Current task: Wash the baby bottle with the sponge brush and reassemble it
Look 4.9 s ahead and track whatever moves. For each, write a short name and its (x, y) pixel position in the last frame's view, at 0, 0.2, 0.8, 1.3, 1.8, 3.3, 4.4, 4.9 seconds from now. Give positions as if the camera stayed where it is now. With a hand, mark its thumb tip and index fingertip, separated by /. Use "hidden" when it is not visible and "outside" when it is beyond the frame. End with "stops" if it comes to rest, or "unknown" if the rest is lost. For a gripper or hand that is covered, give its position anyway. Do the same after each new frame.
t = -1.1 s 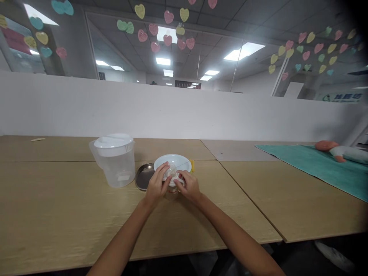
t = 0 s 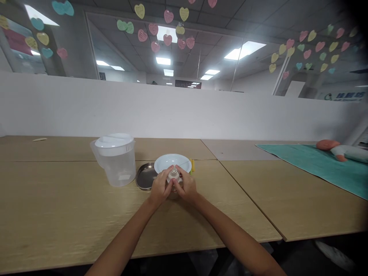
clear bottle cap: (174, 173) (174, 173) (174, 173) (174, 173) (174, 173) (184, 165) hidden hidden
left hand: (172, 179)/(173, 167) (172, 179)/(173, 167) (173, 179)/(173, 167) (175, 181)/(166, 164) (176, 185)/(173, 177) (179, 185)/(174, 172) (176, 185)/(176, 172) (178, 186)/(172, 167)
right hand: (175, 180)/(175, 166) (175, 179)/(176, 166) (175, 180)/(177, 166) (177, 179)/(181, 164) (173, 178)/(176, 169) (187, 169)/(186, 158) (171, 179)/(174, 173) (185, 172)/(182, 162)

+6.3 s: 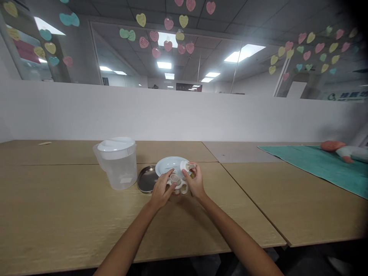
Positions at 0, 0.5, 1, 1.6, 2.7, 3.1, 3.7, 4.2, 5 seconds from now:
white screw collar ring: (185, 166) (177, 160) (168, 161) (168, 166) (167, 175) hidden hidden hidden hidden
clear silicone nipple: (189, 166) (176, 156) (168, 159) (170, 162) (180, 160) hidden hidden hidden hidden
clear bottle straw insert: (175, 179) (176, 180) (176, 180) (176, 180) (176, 180) (176, 180) (176, 180) (179, 173) (188, 162)
left hand: (174, 183)/(174, 170) (172, 166)/(174, 155) (168, 166)/(168, 156) (173, 169)/(169, 160) (169, 173)/(168, 168) (168, 172)/(169, 170) (161, 175)/(162, 168) (178, 189)/(174, 172) (177, 190)/(175, 173)
right hand: (184, 170)/(188, 164) (177, 164)/(177, 157) (165, 165)/(166, 157) (169, 160)/(169, 162) (177, 157)/(177, 157) (182, 166)/(179, 162) (176, 165)/(174, 168) (173, 173)/(174, 171) (186, 159)/(188, 158)

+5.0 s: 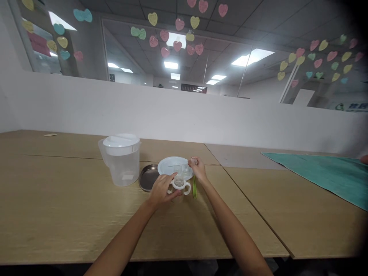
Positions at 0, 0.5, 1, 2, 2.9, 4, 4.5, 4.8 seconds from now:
clear bottle straw insert: (191, 163) (178, 168) hidden hidden hidden hidden hidden hidden
translucent pitcher with white lid: (122, 159) (122, 159) (122, 158) (139, 157) (149, 154) (145, 152) (125, 156) (122, 156)
left hand: (179, 191)/(178, 174) (143, 166)/(127, 161) (140, 165)/(107, 164) (145, 167)/(132, 156) (152, 170)/(134, 156) (150, 169)/(126, 158) (142, 166)/(109, 165) (139, 165)/(108, 165)
right hand: (189, 160)/(191, 159) (177, 170)/(176, 165) (199, 165)/(196, 165) (198, 167)/(195, 169) (198, 169)/(194, 169) (197, 169)/(194, 169) (198, 169)/(196, 169) (191, 176)/(196, 181)

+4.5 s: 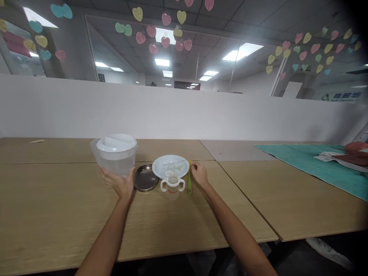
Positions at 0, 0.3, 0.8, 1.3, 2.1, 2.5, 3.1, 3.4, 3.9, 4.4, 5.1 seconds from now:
clear bottle straw insert: hidden hidden hidden hidden hidden (169, 160) (170, 149) (170, 148) (148, 149) (144, 173) (140, 173)
yellow sponge brush with green handle: (190, 178) (190, 177) (200, 172) (197, 170) (197, 169) (198, 167) (183, 159) (185, 159) (183, 162) (184, 161) (187, 158)
left hand: (135, 167)/(101, 168) (133, 167)/(100, 169) (152, 164)/(145, 155) (182, 166)/(177, 170) (173, 172)/(170, 173) (170, 165)/(170, 163) (172, 150)/(172, 154) (171, 149)/(172, 154) (149, 149)/(150, 155) (150, 167)/(148, 169) (170, 169)/(175, 161)
right hand: (193, 166)/(190, 166) (186, 173)/(192, 178) (197, 170)/(196, 176) (194, 168)/(193, 174) (195, 168)/(193, 173) (198, 166)/(194, 171) (185, 167)/(184, 160) (187, 166)/(186, 161) (186, 168)/(184, 165) (187, 168)/(186, 165) (190, 165)/(189, 166)

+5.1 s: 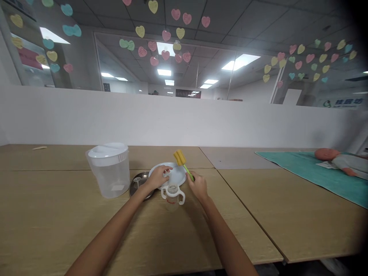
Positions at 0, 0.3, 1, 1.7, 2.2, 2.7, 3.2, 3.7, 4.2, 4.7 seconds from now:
clear silicone nipple: (167, 172) (150, 172) (153, 176) (153, 177) (153, 177) stops
yellow sponge brush with green handle: (185, 166) (183, 168) (174, 169) (176, 168) (172, 173) (173, 171) (177, 166) (173, 172) (174, 170) (178, 168)
left hand: (167, 177)/(173, 169) (154, 173)/(150, 163) (157, 177)/(155, 172) (154, 177)/(154, 177) (154, 178)/(155, 178) (153, 180)/(158, 181) (153, 180)/(158, 180) (155, 179)/(156, 179) (157, 179)/(153, 178) (156, 179)/(152, 179)
right hand: (188, 173)/(187, 174) (186, 177)/(184, 175) (180, 178)/(177, 172) (185, 178)/(181, 170) (184, 179)/(178, 172) (185, 180)/(179, 172) (187, 176)/(182, 168) (185, 179)/(179, 173) (185, 178)/(181, 171) (186, 177)/(183, 170)

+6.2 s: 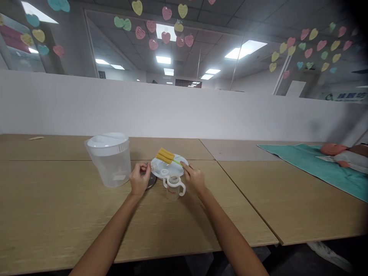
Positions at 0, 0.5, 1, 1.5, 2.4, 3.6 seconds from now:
clear bottle cap: hidden hidden hidden hidden (158, 160) (144, 168)
yellow sponge brush with green handle: (174, 162) (170, 167) (180, 158) (185, 161) (184, 162) (177, 163)
left hand: (150, 165)/(146, 168) (148, 164)/(145, 166) (148, 164)/(145, 164) (145, 173)/(148, 167) (164, 163)/(162, 156) (144, 167)/(144, 159)
right hand: (185, 169)/(180, 163) (183, 172)/(176, 166) (190, 168)/(186, 160) (194, 170)/(190, 163) (194, 170)/(189, 165) (193, 171)/(184, 164)

